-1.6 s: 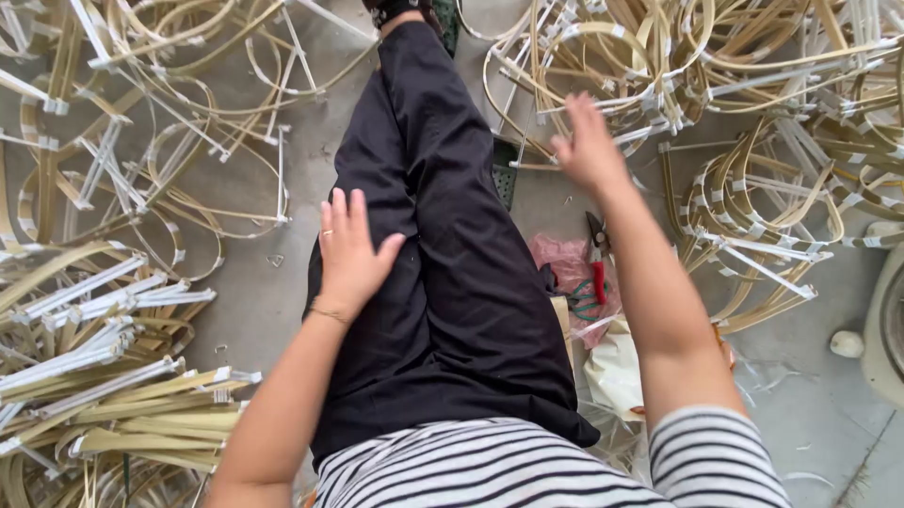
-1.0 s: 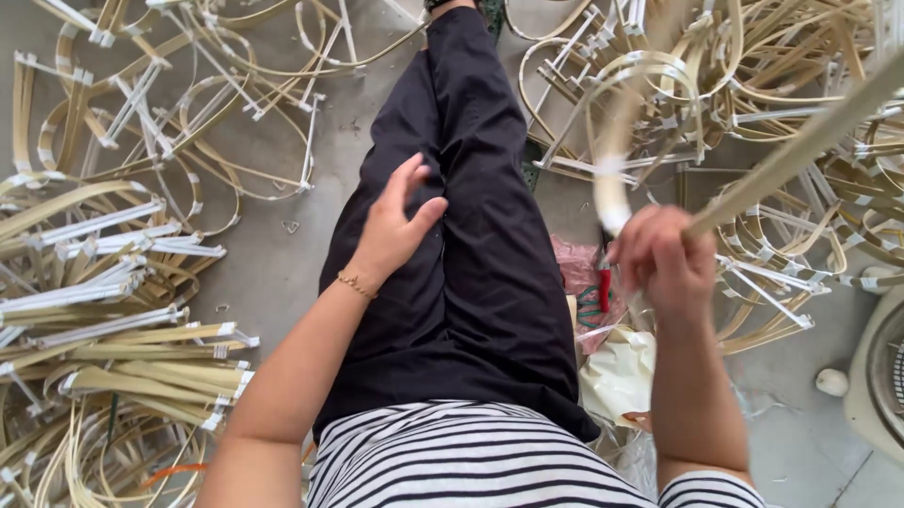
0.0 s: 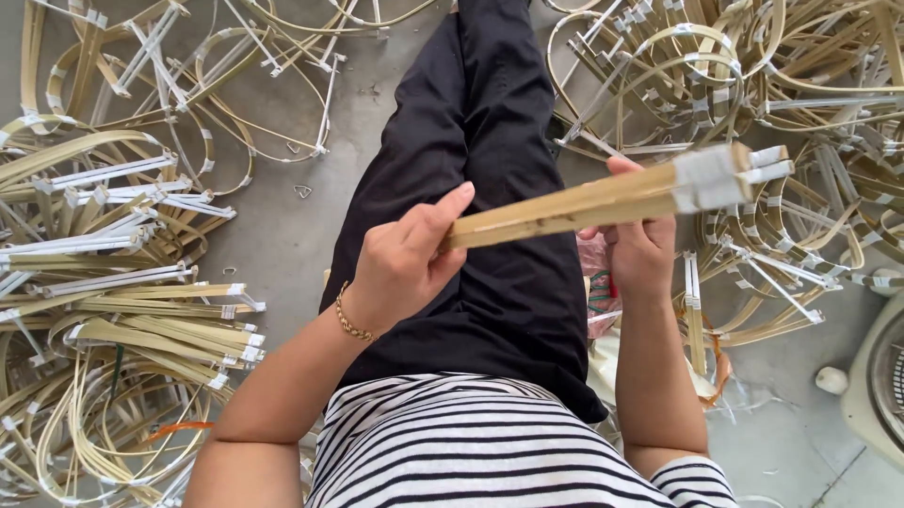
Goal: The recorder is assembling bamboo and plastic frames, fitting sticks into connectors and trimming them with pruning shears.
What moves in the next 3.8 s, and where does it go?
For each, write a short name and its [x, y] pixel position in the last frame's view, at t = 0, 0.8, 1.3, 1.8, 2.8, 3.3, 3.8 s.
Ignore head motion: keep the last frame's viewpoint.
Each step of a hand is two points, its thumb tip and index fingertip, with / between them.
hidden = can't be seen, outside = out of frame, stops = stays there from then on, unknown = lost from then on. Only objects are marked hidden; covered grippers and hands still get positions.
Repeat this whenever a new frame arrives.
U-shaped bamboo frame with white crossbar: [600, 200] [549, 175] [500, 226] [326, 11] hidden hidden hidden
U-shaped bamboo frame with white crossbar: [605, 99] [605, 99] [605, 99] [605, 99] [562, 186] [503, 207] [517, 226]
left hand: [459, 238]/[466, 187] [438, 212]/[435, 183] [427, 174]/[437, 171] [261, 40]/[272, 46] [455, 144]/[487, 170] [408, 162]/[423, 193] [409, 173]/[449, 189]
right hand: [625, 195]/[615, 174] [592, 223]/[579, 201] [533, 299]/[540, 266] [590, 218]/[600, 182] [518, 281]/[520, 275] [618, 212]/[592, 189] [608, 245]/[579, 229]

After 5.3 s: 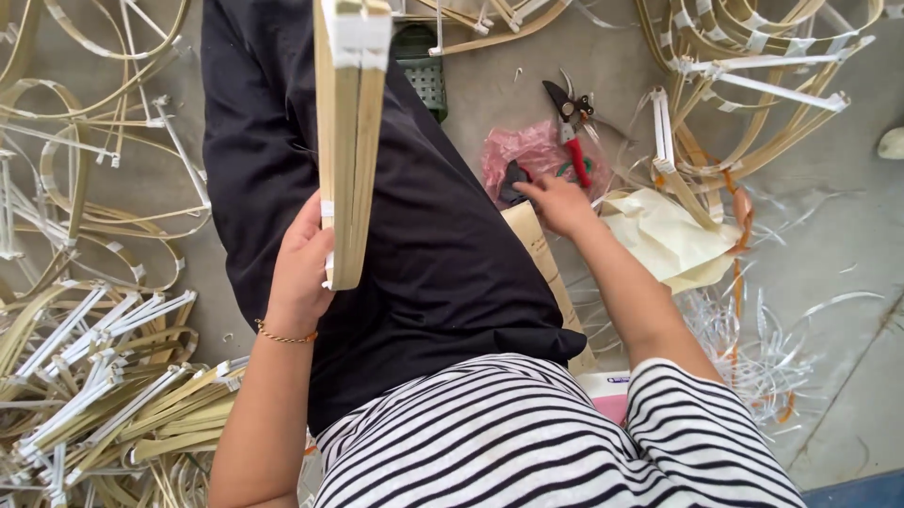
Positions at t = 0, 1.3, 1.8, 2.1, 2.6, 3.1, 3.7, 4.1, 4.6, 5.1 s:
U-shaped bamboo frame with white crossbar: [350, 148] [553, 118] [552, 119] [476, 36] [576, 163] [606, 161] [575, 123] [532, 130] [537, 137] [521, 182]
dark gray cloth: [514, 181] [491, 155] [546, 58] [546, 206] [531, 179] [512, 180] [553, 125] [510, 154] [502, 184] [499, 185]
left hand: [345, 223]/[351, 183] [466, 208]/[478, 175] [464, 225]/[481, 188] [367, 132]/[349, 88] [470, 218]/[494, 195] [479, 219]/[490, 171] [483, 217]/[501, 190] [476, 203]/[491, 179] [473, 213]/[485, 174] [474, 210]/[490, 170]
right hand: [537, 213]/[518, 188] [471, 149]/[530, 82] [530, 49]/[559, 45] [540, 212]/[510, 161] [510, 174]/[502, 158] [498, 171]/[506, 130] [542, 106]/[564, 108] [483, 165]/[493, 112] [473, 186]/[469, 143] [496, 175]/[481, 150]

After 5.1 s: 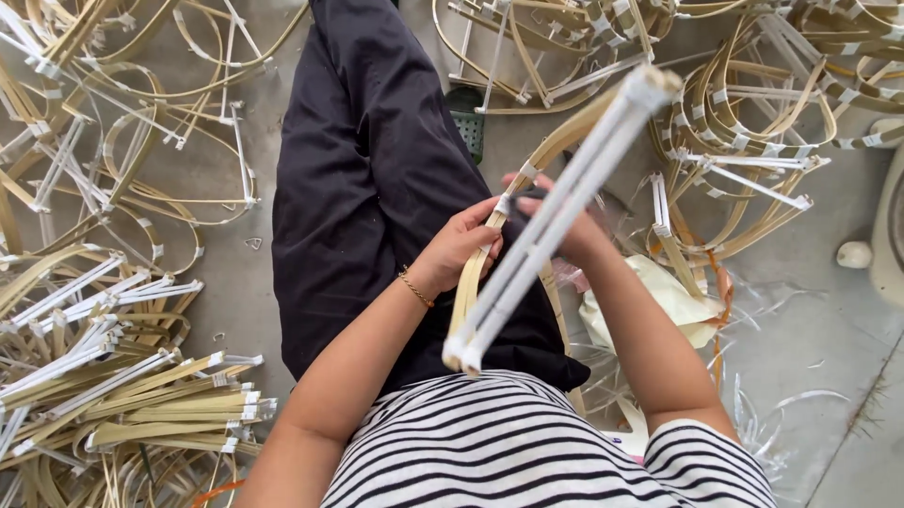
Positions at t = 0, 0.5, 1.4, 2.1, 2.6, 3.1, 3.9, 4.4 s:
U-shaped bamboo frame with white crossbar: [544, 212] [537, 246] [464, 87] [431, 224] hidden hidden hidden hidden
left hand: [498, 233]/[515, 201] [500, 241]/[519, 215] [444, 205]/[444, 209] [332, 199]/[321, 165] outside outside [268, 317]/[244, 248] [357, 296]/[343, 242]
right hand: [521, 205]/[509, 183] [520, 191]/[535, 147] [522, 176]/[528, 142] [508, 246]/[491, 224] [499, 234]/[485, 217] [470, 230]/[458, 220] [526, 193]/[517, 185] [406, 298]/[396, 274]

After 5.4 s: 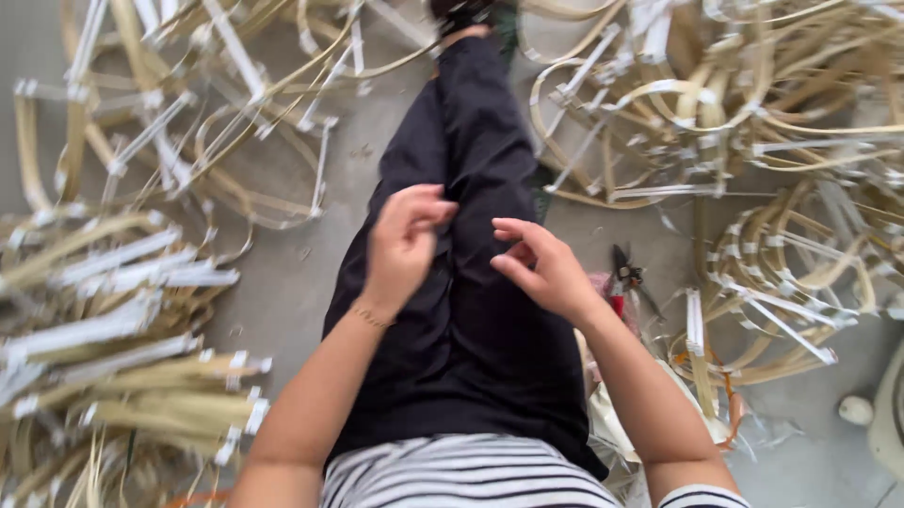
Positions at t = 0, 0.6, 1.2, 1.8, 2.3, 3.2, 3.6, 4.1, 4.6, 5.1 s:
U-shaped bamboo frame with white crossbar: [668, 138] [661, 147] [532, 185] [497, 241] [604, 212] [507, 200] [521, 196] [547, 193] [668, 277] [631, 219]
dark gray cloth: hidden [570, 295] hidden hidden hidden [564, 288] [597, 308] [628, 297] [604, 258] [609, 283]
left hand: [432, 227]/[440, 208] [434, 217]/[429, 193] [450, 222]/[457, 214] [446, 256]/[467, 235] [494, 280]/[492, 233] [525, 280]/[532, 255] [538, 273]/[546, 249] [554, 279]/[566, 259] [555, 298]/[571, 270] [550, 279]/[569, 267]
right hand: [504, 255]/[507, 225] [662, 125]/[680, 113] [517, 327]/[520, 315] [532, 364]/[525, 315] [552, 345]/[564, 325] [555, 299]/[579, 284] [610, 294]/[608, 298] [668, 262]/[649, 282] [577, 252]/[581, 240] [597, 277]/[607, 254]

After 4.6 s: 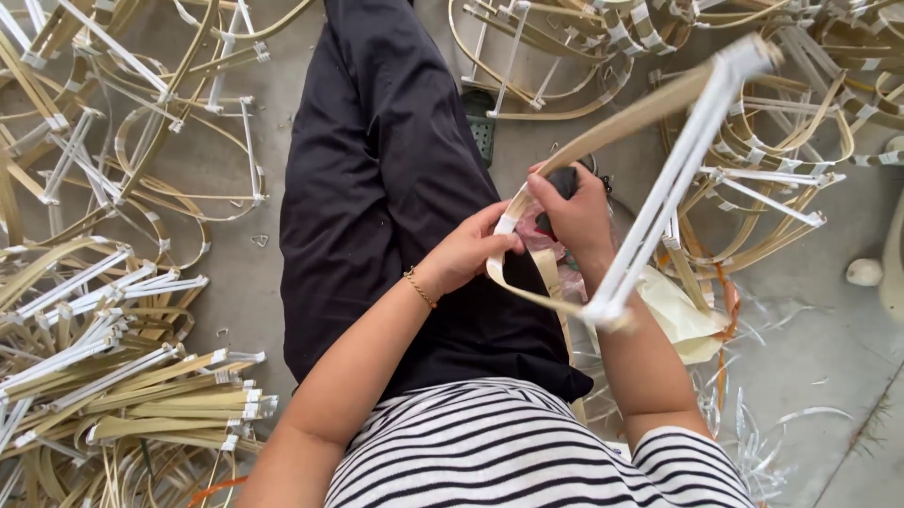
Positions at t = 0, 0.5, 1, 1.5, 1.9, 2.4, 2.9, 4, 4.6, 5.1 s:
U-shaped bamboo frame with white crossbar: [621, 190] [571, 137] [536, 119] [552, 134] [563, 142] [560, 141] [554, 100] [591, 176] [591, 167] [547, 152]
dark gray cloth: [559, 186] [568, 211] [525, 212] [512, 171] [552, 205] [540, 208] [528, 212] [558, 178] [511, 206] [553, 216]
left hand: [512, 241]/[527, 207] [505, 222]/[525, 205] [504, 213]/[514, 210] [504, 222]/[518, 205] [502, 224]/[519, 210] [500, 227]/[512, 216] [470, 195]/[480, 176] [497, 256]/[518, 230] [498, 247]/[515, 229] [504, 228]/[521, 212]
right hand: [530, 187]/[533, 172] [555, 208]/[561, 180] [513, 210]/[506, 196] [518, 187]/[513, 170] [532, 172]/[532, 168] [546, 141]/[561, 125] [522, 202]/[517, 181] [556, 171]/[595, 127] [524, 180]/[554, 143] [529, 182]/[529, 155]

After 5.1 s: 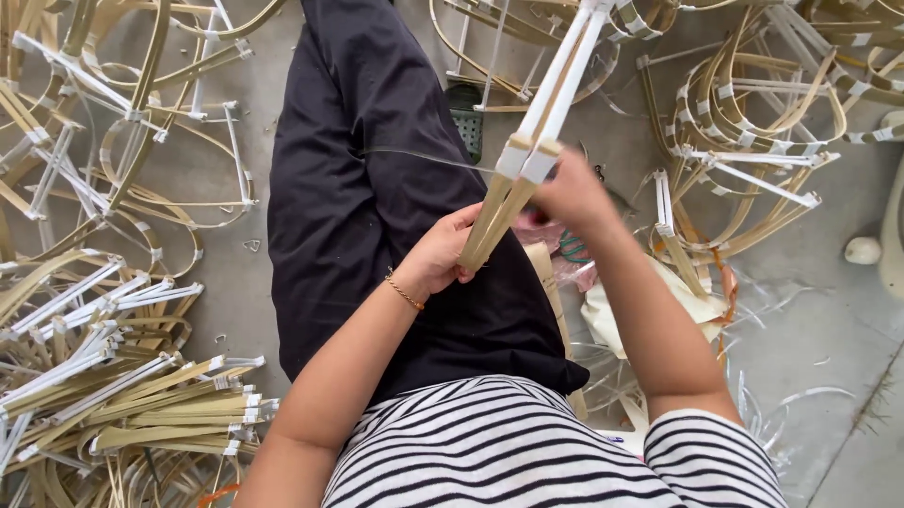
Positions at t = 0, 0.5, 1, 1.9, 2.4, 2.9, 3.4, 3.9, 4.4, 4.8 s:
U-shaped bamboo frame with white crossbar: [530, 148] [480, 102] [456, 195] [235, 121] hidden hidden hidden hidden hidden hidden
U-shaped bamboo frame with white crossbar: [534, 59] [534, 59] [534, 59] [534, 59] [534, 59] [545, 69] [507, 255] [417, 270] [438, 251] [455, 233]
dark gray cloth: [540, 212] [564, 200] [541, 206] [541, 206] [541, 206] [541, 206] hidden hidden hidden hidden
left hand: [492, 227]/[508, 209] [455, 201]/[460, 182] [398, 243]/[367, 199] [146, 143]/[159, 143] [361, 195]/[326, 160] [358, 193]/[328, 163] [395, 168]/[388, 124] [312, 210]/[320, 183] [345, 303]/[318, 243] [335, 278]/[314, 232]
right hand: [513, 179]/[512, 152] [550, 211]/[581, 161] [500, 221]/[484, 209] [510, 229]/[508, 179] [501, 101]/[513, 79] [527, 101]/[532, 98] [541, 269]/[539, 246] [480, 335]/[460, 282] [512, 216]/[501, 183] [528, 231]/[530, 186]

